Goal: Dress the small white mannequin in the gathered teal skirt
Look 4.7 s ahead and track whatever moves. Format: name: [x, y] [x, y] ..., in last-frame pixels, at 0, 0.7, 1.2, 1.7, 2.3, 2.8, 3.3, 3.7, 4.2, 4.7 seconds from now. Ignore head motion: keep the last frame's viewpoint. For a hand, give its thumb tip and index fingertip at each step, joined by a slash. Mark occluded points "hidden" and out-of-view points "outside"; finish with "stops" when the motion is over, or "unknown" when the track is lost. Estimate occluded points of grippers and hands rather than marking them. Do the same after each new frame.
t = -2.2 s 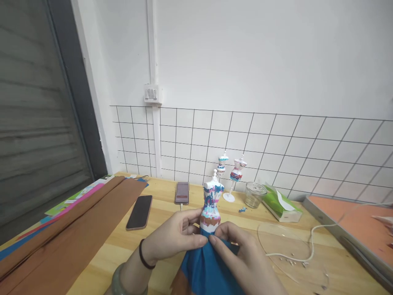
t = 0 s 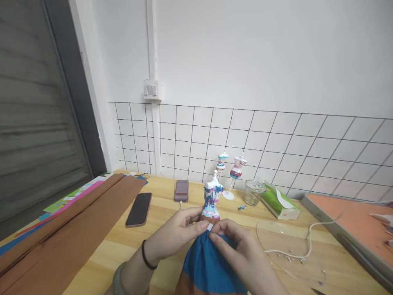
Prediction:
small white mannequin with colorful paper scraps: [211, 211] [208, 209] [193, 194] [194, 196] [203, 205] [210, 208] [210, 208] [207, 203] [210, 206] [212, 207]
teal skirt with brown zigzag hem: [208, 265] [205, 263] [193, 237] [192, 237] [196, 257] [203, 260] [205, 260] [201, 252] [205, 259] [206, 260]
left hand: [213, 222]/[224, 213] [213, 225]/[219, 212] [197, 203]/[202, 195] [199, 204]/[203, 193] [203, 218]/[210, 197] [210, 220]/[213, 201] [214, 228]/[214, 198] [205, 220]/[204, 191] [210, 225]/[211, 196] [212, 227]/[212, 196]
right hand: [210, 233]/[211, 239] [213, 230]/[216, 233] [210, 252]/[197, 240] [196, 259]/[191, 266] [210, 228]/[213, 228] [208, 229]/[210, 238] [210, 229]/[213, 238] [214, 240]/[206, 235] [213, 231]/[207, 230] [214, 229]/[211, 231]

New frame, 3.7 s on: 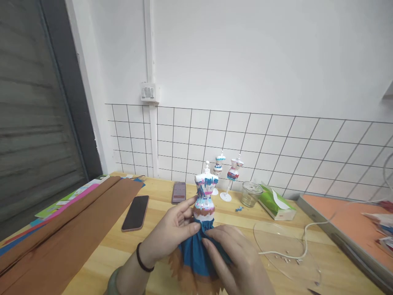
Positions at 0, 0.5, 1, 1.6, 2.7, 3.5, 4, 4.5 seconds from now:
small white mannequin with colorful paper scraps: [204, 206] [207, 209] [209, 210] [209, 210] [208, 210] [193, 196] stops
teal skirt with brown zigzag hem: [198, 256] [202, 263] [203, 264] [203, 265] [206, 266] [201, 244] [195, 237] [198, 240]
left hand: [202, 223]/[201, 194] [207, 228]/[208, 198] [209, 230]/[209, 198] [208, 229]/[211, 201] [211, 225]/[214, 207] [197, 208]/[195, 192] [195, 205]/[195, 191] [194, 204]/[190, 186]
right hand: [211, 243]/[203, 238] [209, 234]/[204, 233] [211, 232]/[208, 234] [211, 232]/[208, 234] [212, 227]/[216, 233] [214, 234]/[214, 224] [199, 262]/[186, 260] [221, 235]/[221, 219]

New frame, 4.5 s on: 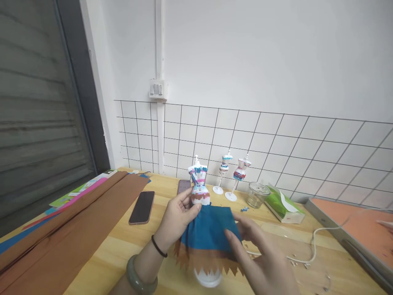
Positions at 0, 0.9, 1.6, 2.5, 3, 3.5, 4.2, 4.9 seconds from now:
small white mannequin with colorful paper scraps: [200, 193] [202, 191] [217, 207] [251, 221] [239, 226] [237, 227] [210, 208] [215, 207]
teal skirt with brown zigzag hem: [207, 237] [208, 232] [219, 259] [248, 272] [233, 277] [243, 288] [222, 249] [225, 260]
left hand: [202, 202]/[198, 184] [203, 203]/[200, 185] [217, 221]/[216, 197] [234, 233]/[234, 232] [241, 250]/[233, 237] [244, 258]/[244, 238] [212, 213]/[218, 220] [218, 219]/[222, 209]
right hand: [231, 233]/[230, 218] [197, 265]/[187, 259] [231, 222]/[238, 198] [255, 208]/[244, 209] [236, 214]/[233, 203] [229, 219]/[243, 194] [235, 217]/[228, 205] [229, 229]/[229, 207]

